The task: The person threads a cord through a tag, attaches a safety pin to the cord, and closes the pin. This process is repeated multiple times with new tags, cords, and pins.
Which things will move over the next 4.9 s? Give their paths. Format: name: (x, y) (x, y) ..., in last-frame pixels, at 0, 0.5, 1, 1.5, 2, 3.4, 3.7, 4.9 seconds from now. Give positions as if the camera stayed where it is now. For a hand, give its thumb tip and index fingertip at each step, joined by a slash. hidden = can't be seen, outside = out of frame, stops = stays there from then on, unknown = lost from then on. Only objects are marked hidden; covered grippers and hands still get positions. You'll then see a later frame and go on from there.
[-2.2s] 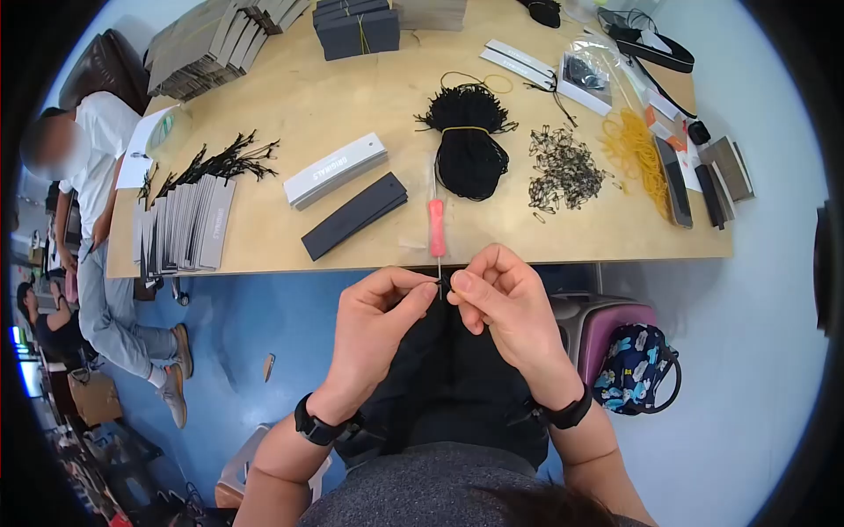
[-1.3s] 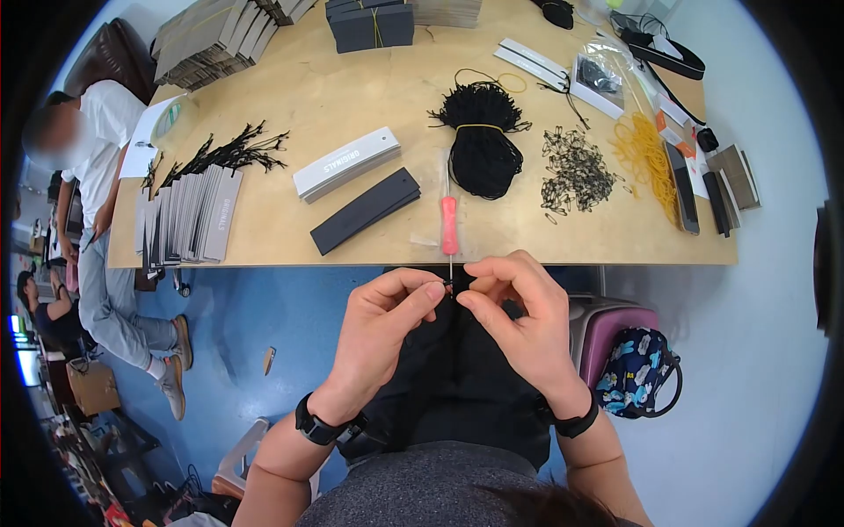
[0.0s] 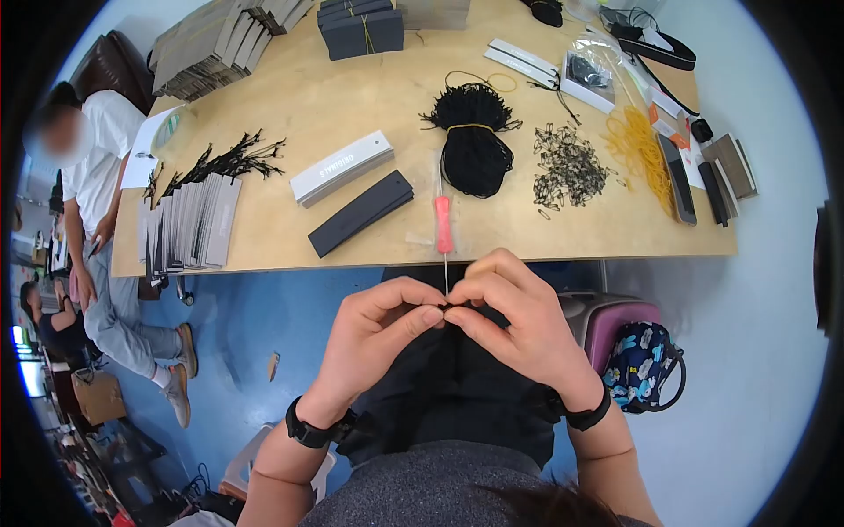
black cord: (444, 307) (435, 301) (435, 318) (434, 297) (433, 292) (458, 276) (467, 268) (493, 320)
small black safety pin: (444, 307) (441, 305) (433, 316) (434, 296) (433, 292) hidden hidden hidden
light grey printed tag: (340, 166) (340, 166) (340, 166) (340, 166) (340, 166) (340, 166) (340, 166) (395, 268)
dark grey tag: (360, 212) (360, 212) (360, 212) (360, 212) (360, 212) (360, 212) (360, 212) (398, 276)
left hand: (436, 313)/(440, 302) (418, 298)/(428, 290) (425, 314)/(431, 316) (422, 301)/(423, 297) (423, 299)/(429, 293) (434, 265)/(441, 256) (386, 180)/(389, 149) (396, 282)/(393, 245)
right hand: (455, 312)/(466, 298) (455, 317)/(466, 303) (450, 319)/(449, 305) (451, 301)/(453, 292) (445, 298)/(455, 291) (472, 283)/(470, 237) (479, 283)/(476, 286) (495, 328)/(495, 327)

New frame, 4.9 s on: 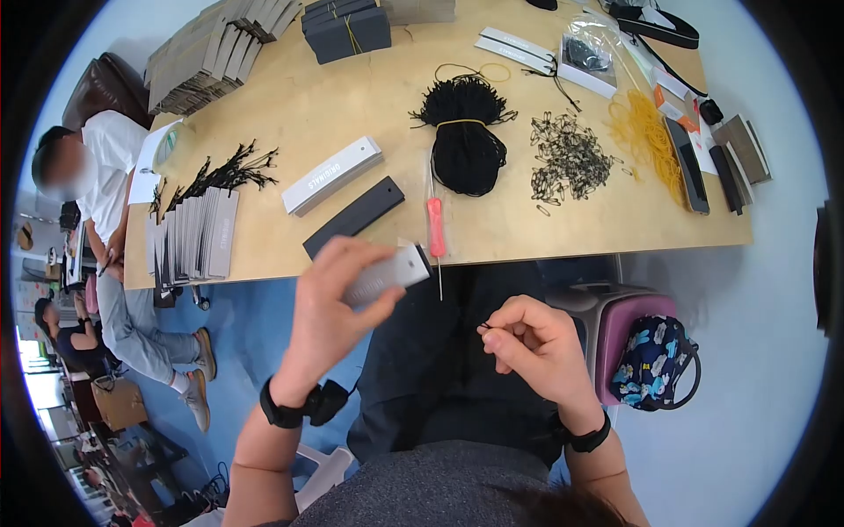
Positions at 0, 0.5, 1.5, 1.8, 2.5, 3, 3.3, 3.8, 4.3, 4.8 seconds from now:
black cord: (485, 327) (456, 297) (448, 312) (451, 302) (422, 339) (402, 356) (405, 348) (409, 347) (231, 153) hidden
light grey printed tag: (385, 275) (418, 304) (422, 284) (423, 293) (396, 340) (380, 349) (382, 346) (363, 364) (214, 198) (222, 229)
dark grey tag: (393, 281) (423, 304) (426, 286) (427, 296) (399, 344) (384, 351) (396, 355) hidden hidden hidden
left hand: (387, 289)/(380, 252) (428, 314)/(425, 283) (426, 292)/(436, 275) (428, 299)/(438, 286) (404, 346)/(414, 330) (389, 352)/(399, 334) (389, 349)/(398, 332) (367, 366)/(379, 334) (219, 201)/(210, 173) (261, 232)/(252, 195)
right hand: (487, 335)/(488, 334) (459, 307)/(462, 297) (455, 319)/(455, 311) (461, 312)/(463, 310) (434, 323)/(435, 316) (445, 348)/(448, 387) (422, 356)/(421, 336) (488, 297)/(497, 297) (432, 272)/(430, 250) (486, 193)/(492, 183)

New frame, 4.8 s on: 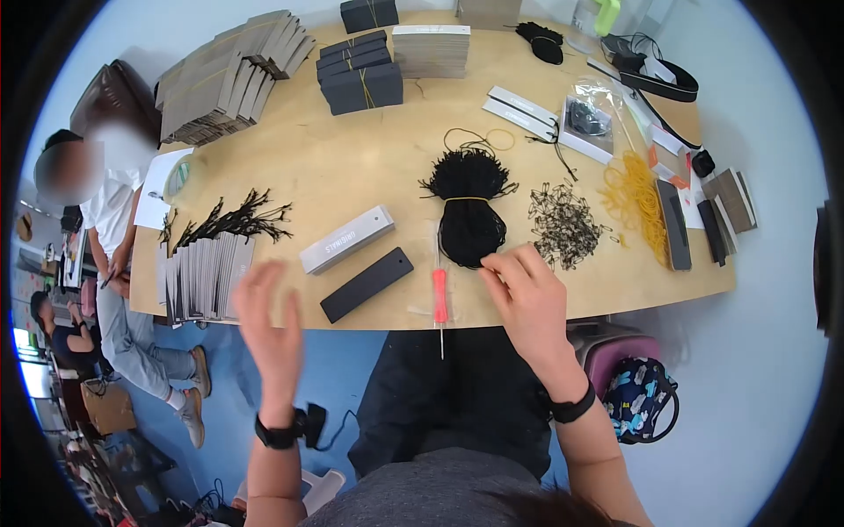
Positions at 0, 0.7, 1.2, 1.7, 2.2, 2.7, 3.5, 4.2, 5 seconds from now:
black cord: hidden (444, 315) (459, 276) (418, 196) (267, 300) (378, 340) (444, 367) (448, 342) (446, 338)
small black safety pin: hidden hidden hidden hidden hidden hidden hidden (534, 280) (451, 341)
left hand: (285, 294)/(277, 262) (444, 293)/(468, 297) (439, 194)/(460, 197) (391, 107)/(406, 108) (209, 286)/(227, 258) (370, 347)/(389, 334) (440, 369)/(446, 364) (442, 343)/(447, 342) (439, 345)/(445, 341)
right hand: (486, 272)/(491, 264) (445, 387)/(444, 389) (486, 355)/(494, 358) (482, 307)/(491, 307) (507, 202)/(517, 202) (422, 354)/(403, 337) (457, 371)/(459, 362) (541, 287)/(546, 284) (453, 340)/(450, 360)

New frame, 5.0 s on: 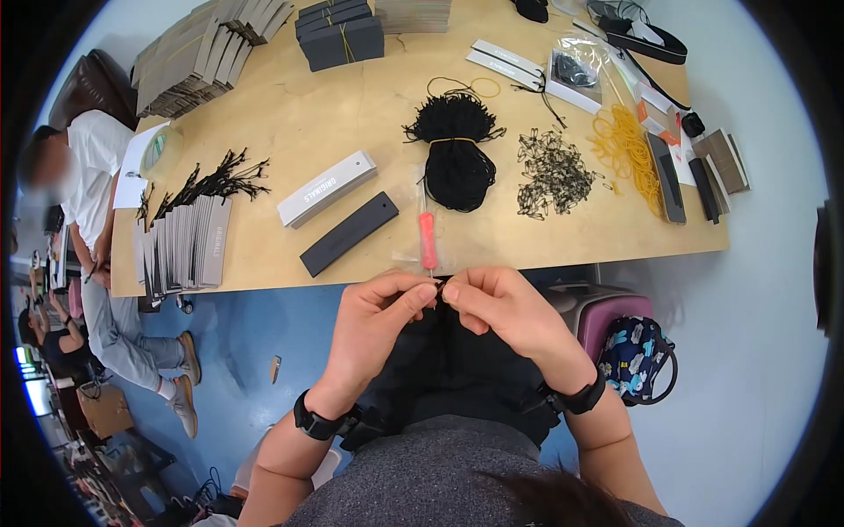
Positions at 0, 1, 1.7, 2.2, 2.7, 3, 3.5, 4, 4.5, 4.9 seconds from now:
black cord: (438, 283) (420, 303) (427, 324) (423, 306) (421, 308) (421, 315) (419, 302) (420, 304) (430, 307) (454, 289)
small black safety pin: (443, 286) (421, 306) (424, 322) (423, 305) (421, 310) (420, 313) (419, 302) (420, 304) (424, 310) (397, 302)
left hand: (430, 291)/(436, 287) (410, 305)/(414, 288) (414, 315)/(426, 312) (411, 311)/(410, 306) (410, 313)/(418, 306) (409, 317)/(418, 307) (409, 313)/(410, 302) (413, 308)/(414, 303) (409, 312)/(419, 303) (389, 307)/(393, 303)
right hand: (445, 283)/(444, 308) (431, 317)/(441, 312) (441, 323)/(433, 307) (437, 310)/(434, 299) (440, 309)/(435, 295) (436, 318)/(434, 303) (432, 304)/(436, 296) (432, 314)/(435, 300) (454, 306)/(458, 301) (520, 287)/(525, 279)

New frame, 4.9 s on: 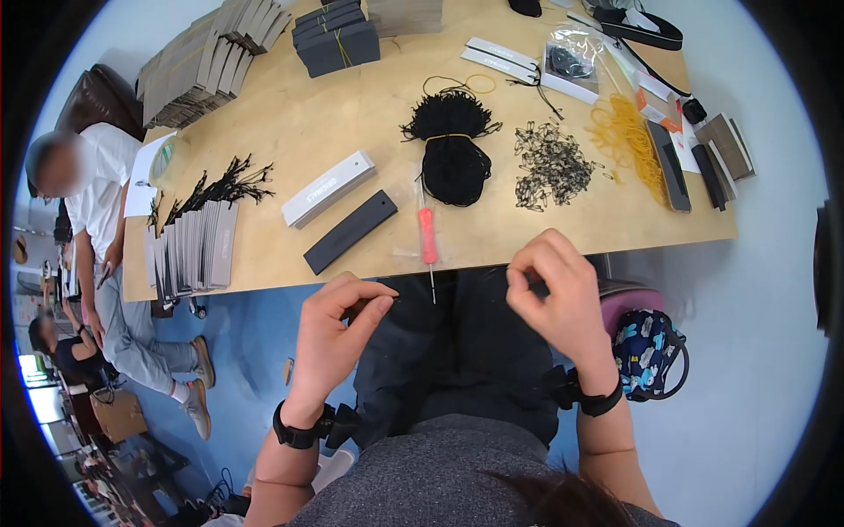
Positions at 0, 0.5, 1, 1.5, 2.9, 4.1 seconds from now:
black cord: (451, 282) (433, 289) (467, 305) (463, 315) (471, 320) (460, 302)
light grey printed tag: (327, 186) (327, 186) (328, 174) (359, 209) (377, 243) (420, 296)
dark grey tag: (350, 231) (350, 231) (350, 231) (350, 231) (381, 247) (422, 298)
left hand: (388, 301)/(391, 297) (409, 287)/(412, 273) (336, 184)/(326, 161) (364, 218)/(356, 196) (377, 262)/(377, 221) (426, 302)/(435, 288)
right hand: (518, 278)/(522, 270) (441, 298)/(441, 297) (471, 311)/(475, 307) (469, 322)/(474, 315) (478, 327)/(480, 320) (466, 307)/(474, 306)

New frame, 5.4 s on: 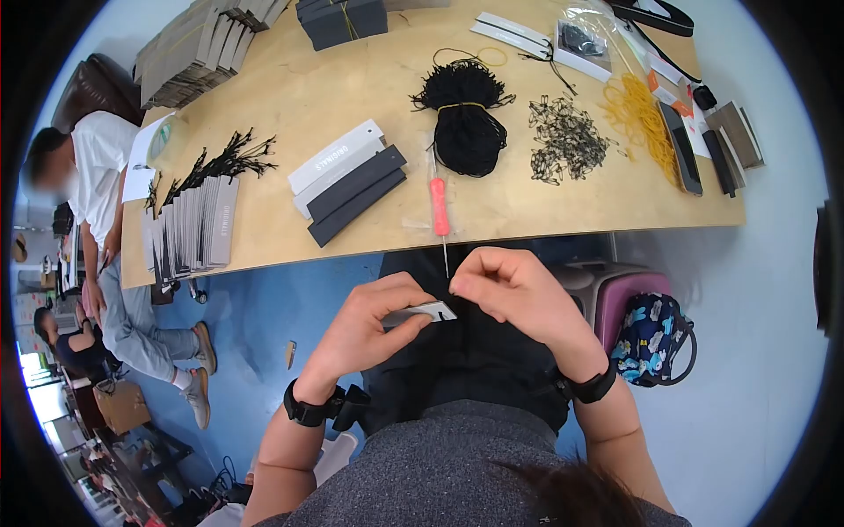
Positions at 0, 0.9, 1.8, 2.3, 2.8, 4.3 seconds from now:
black cord: (443, 308) (426, 306) (187, 126) hidden hidden hidden
light grey printed tag: (418, 314) (398, 306) (199, 172) (218, 211) stops
black cord: hidden hidden hidden hidden (436, 157) (427, 241)
left hand: (424, 320)/(436, 304) (409, 311)/(420, 292) (198, 179)/(188, 150) (222, 209)/(203, 180) (399, 210)/(429, 198) (413, 257)/(436, 245)
right hand: (454, 280)/(454, 292) (437, 333)/(439, 319) (450, 291)/(431, 281) (460, 148)/(458, 136) (448, 173)/(449, 159) (437, 262)/(442, 263)

